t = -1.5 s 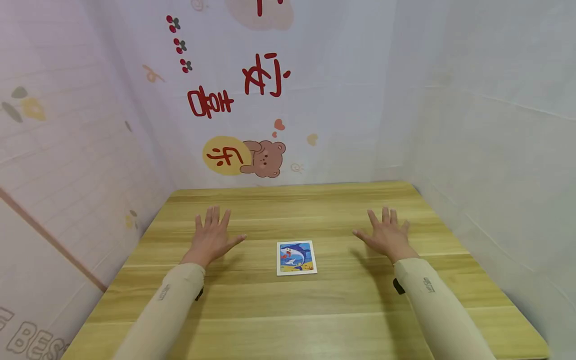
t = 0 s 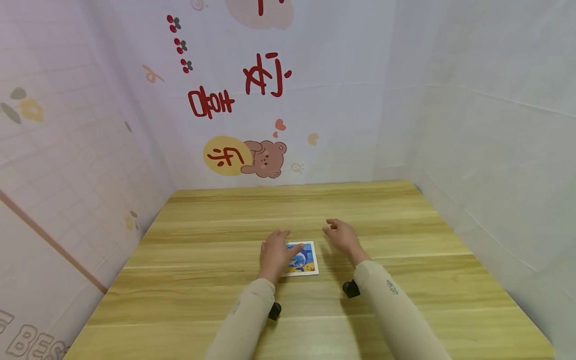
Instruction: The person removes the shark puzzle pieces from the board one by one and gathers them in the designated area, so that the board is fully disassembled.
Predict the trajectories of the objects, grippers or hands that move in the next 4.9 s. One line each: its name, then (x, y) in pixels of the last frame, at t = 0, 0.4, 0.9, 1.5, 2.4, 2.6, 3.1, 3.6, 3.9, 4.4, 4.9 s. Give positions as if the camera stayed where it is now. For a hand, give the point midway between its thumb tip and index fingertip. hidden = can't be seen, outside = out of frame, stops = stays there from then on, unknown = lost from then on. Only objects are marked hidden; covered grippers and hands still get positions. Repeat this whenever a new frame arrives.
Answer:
left hand: (296, 241) (300, 247) (301, 251) stops
right hand: (326, 225) (316, 235) (312, 245) (310, 249) stops

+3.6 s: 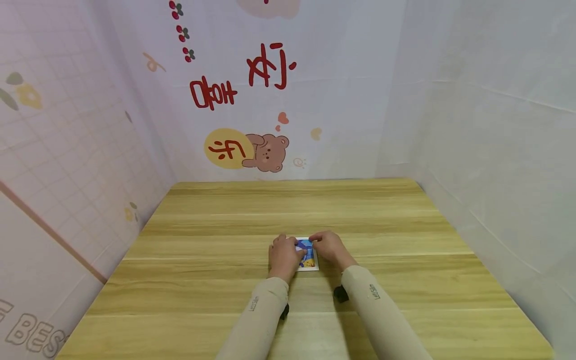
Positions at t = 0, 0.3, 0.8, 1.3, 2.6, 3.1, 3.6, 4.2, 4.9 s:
light blue corner puzzle piece: (307, 243) (307, 243) (307, 243) (307, 243) (306, 243) (308, 240) (328, 235) stops
right hand: (312, 245) (312, 246) (313, 245) (312, 245) (309, 246) (312, 241) (332, 236) stops

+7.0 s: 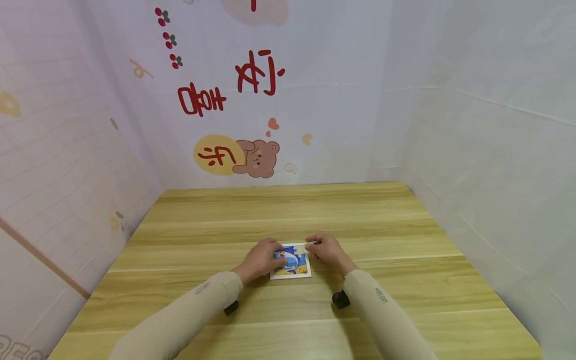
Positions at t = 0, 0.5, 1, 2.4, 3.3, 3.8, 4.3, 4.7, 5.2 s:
dark blue shark fin puzzle piece: (290, 249) (290, 249) (290, 249) (288, 247) (292, 241) (318, 232) (331, 240) stops
right hand: (306, 246) (297, 253) (295, 255) (293, 250) (297, 243) (325, 233) (338, 241) (341, 244) (341, 245)

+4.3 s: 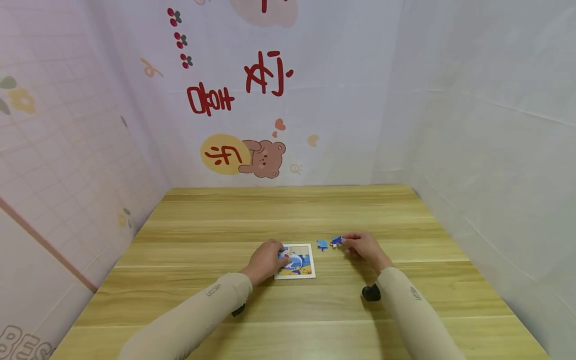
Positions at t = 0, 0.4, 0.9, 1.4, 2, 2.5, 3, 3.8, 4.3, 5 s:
left hand: (286, 259) (286, 259) (286, 259) (286, 259) (279, 264) (280, 268) stops
right hand: (343, 242) (347, 245) (347, 245) (345, 242) (303, 246) (286, 253) (286, 254) (285, 255) (286, 254) (286, 251)

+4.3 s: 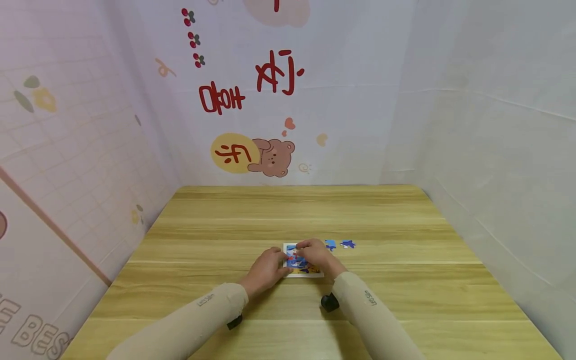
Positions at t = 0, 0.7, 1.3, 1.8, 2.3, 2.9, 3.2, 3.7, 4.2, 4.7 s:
blue and white corner puzzle piece: (291, 248) (291, 248) (290, 248) (290, 246) (296, 242) (312, 235) (327, 230) (357, 227) (372, 237) (371, 244)
right hand: (296, 252) (295, 249) (294, 248) (292, 246) (299, 241) (315, 236) (330, 230) (361, 226) (376, 238) (375, 245)

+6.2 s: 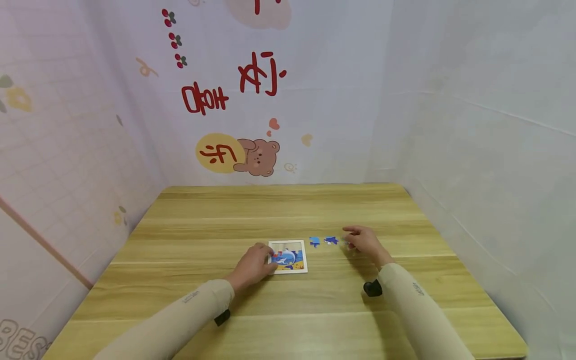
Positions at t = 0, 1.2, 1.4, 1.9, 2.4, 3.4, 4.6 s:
blue striped edge puzzle piece: (298, 256) (298, 256) (299, 255) (299, 255) (298, 253) (318, 253) (318, 255)
right hand: (345, 234) (299, 257) (299, 258) (299, 256) (298, 255) (321, 255) (322, 257)

